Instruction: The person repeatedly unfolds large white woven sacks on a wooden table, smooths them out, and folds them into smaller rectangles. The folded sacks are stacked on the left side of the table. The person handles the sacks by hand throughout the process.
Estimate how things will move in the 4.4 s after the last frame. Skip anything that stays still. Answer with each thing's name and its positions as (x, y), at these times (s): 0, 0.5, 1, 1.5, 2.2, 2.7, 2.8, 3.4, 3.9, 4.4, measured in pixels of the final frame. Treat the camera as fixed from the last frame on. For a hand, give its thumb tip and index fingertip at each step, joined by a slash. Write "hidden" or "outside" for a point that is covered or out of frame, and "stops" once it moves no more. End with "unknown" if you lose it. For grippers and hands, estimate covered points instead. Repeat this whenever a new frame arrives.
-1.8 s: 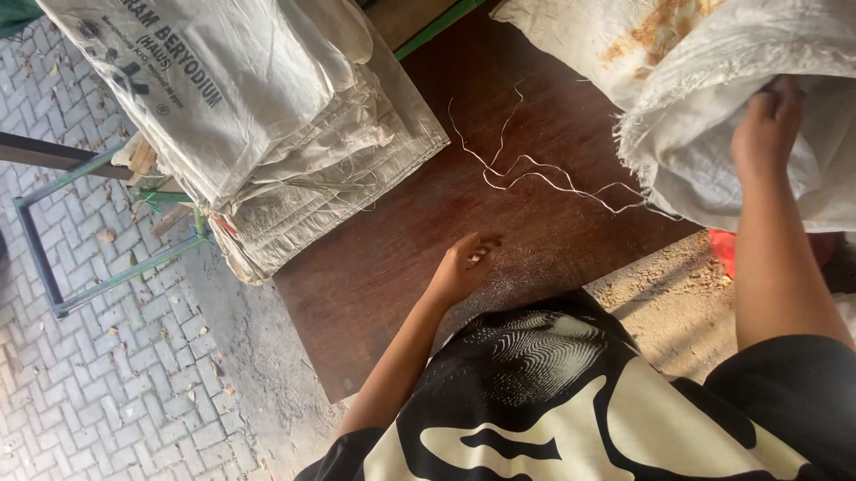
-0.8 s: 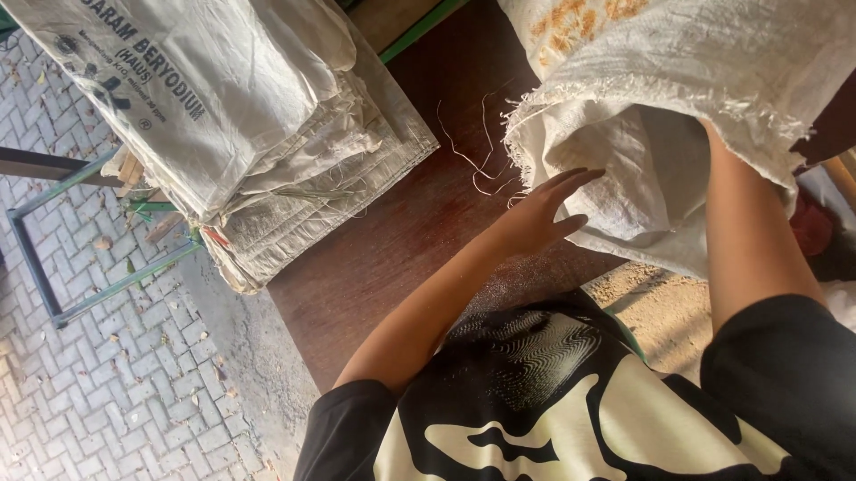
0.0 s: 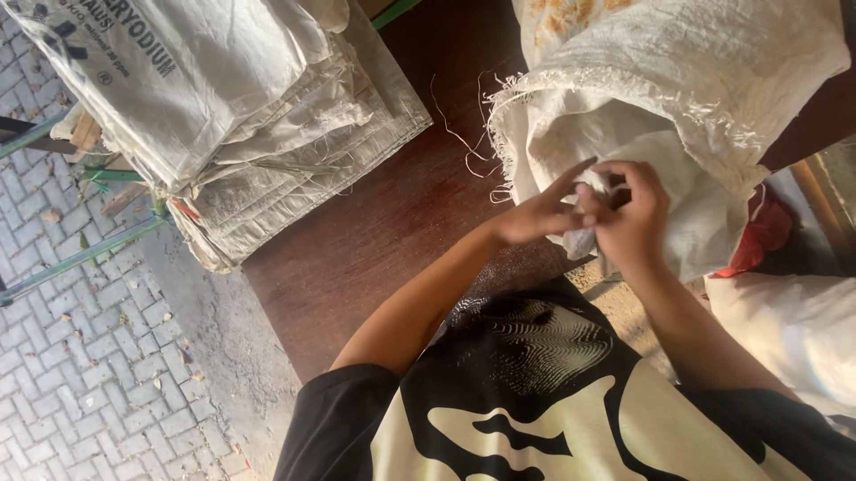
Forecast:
white sack with gear logo: (595, 207) (474, 242) (400, 235) (410, 209) (394, 210) (410, 208) (403, 213) (397, 202) (433, 171) (385, 171)
left hand: (595, 223)/(592, 157) (414, 238)/(421, 184) (359, 257)/(363, 229) (387, 250)/(391, 246) (419, 250)/(406, 215) (351, 292)/(321, 260) (375, 281)/(336, 252) (392, 279)/(396, 268) (447, 281)/(453, 268) (436, 248)/(439, 231)
right hand: (583, 183)/(600, 173) (532, 243)/(514, 154) (469, 197)/(468, 182) (473, 211)/(478, 188) (431, 235)/(426, 217) (508, 183)/(509, 172) (500, 179)/(508, 165) (478, 203)/(475, 213) (465, 260)/(454, 229) (431, 230)/(432, 195)

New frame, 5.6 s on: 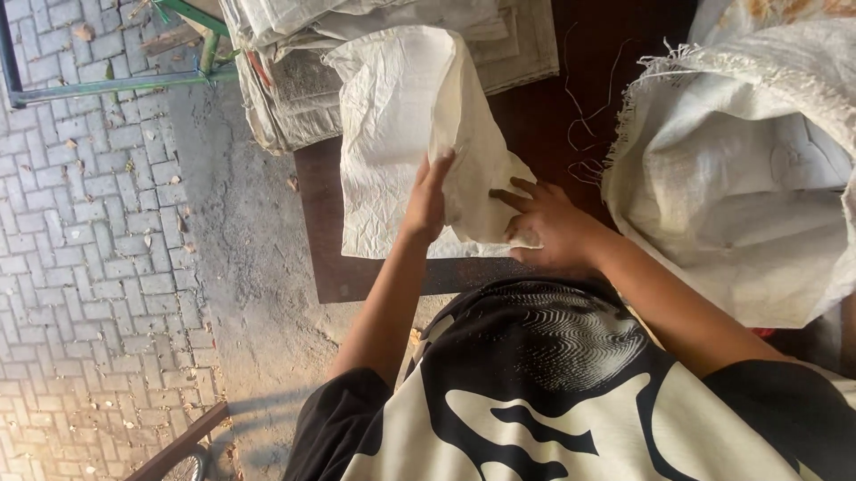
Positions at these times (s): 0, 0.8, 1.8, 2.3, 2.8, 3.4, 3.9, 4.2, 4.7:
white sack with gear logo: (428, 147) (480, 119) (506, 179) (492, 171) (487, 163) (487, 151) (500, 143) (516, 144) (524, 142)
left hand: (443, 155)/(448, 143) (494, 179)/(520, 159) (204, 218)/(243, 212) (246, 198)/(242, 186) (212, 164)/(198, 151) (166, 211)/(157, 203) (413, 191)/(385, 145) (461, 230)/(443, 183) (475, 224)/(464, 179)
right hand: (510, 259)/(508, 243) (581, 158)/(556, 157) (688, 155)/(719, 148) (711, 143)/(703, 146) (697, 158)/(701, 157) (726, 174)/(720, 157) (709, 155)/(709, 157) (742, 161)/(739, 176) (852, 181)/(850, 177)

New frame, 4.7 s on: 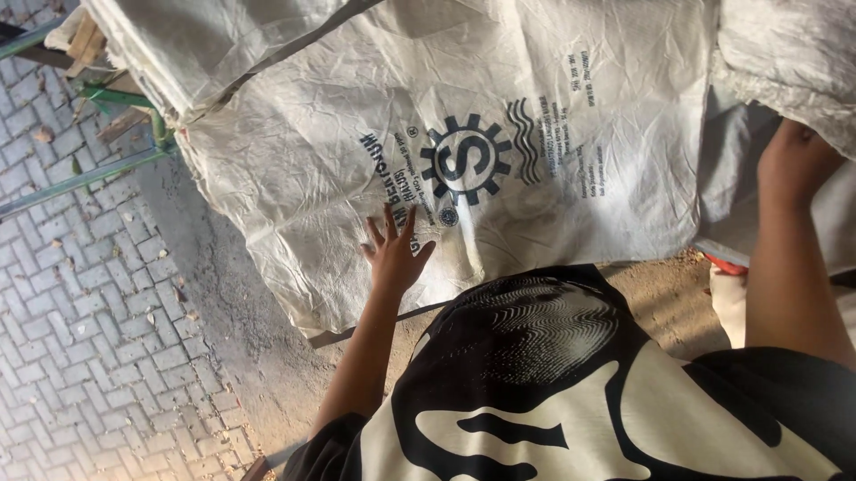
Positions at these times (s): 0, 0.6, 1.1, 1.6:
left hand: (437, 244)/(415, 204) (457, 239)/(435, 200) (499, 270)/(496, 217) (492, 269)/(492, 217)
right hand: (789, 107)/(787, 103) (765, 124)/(793, 113) unknown

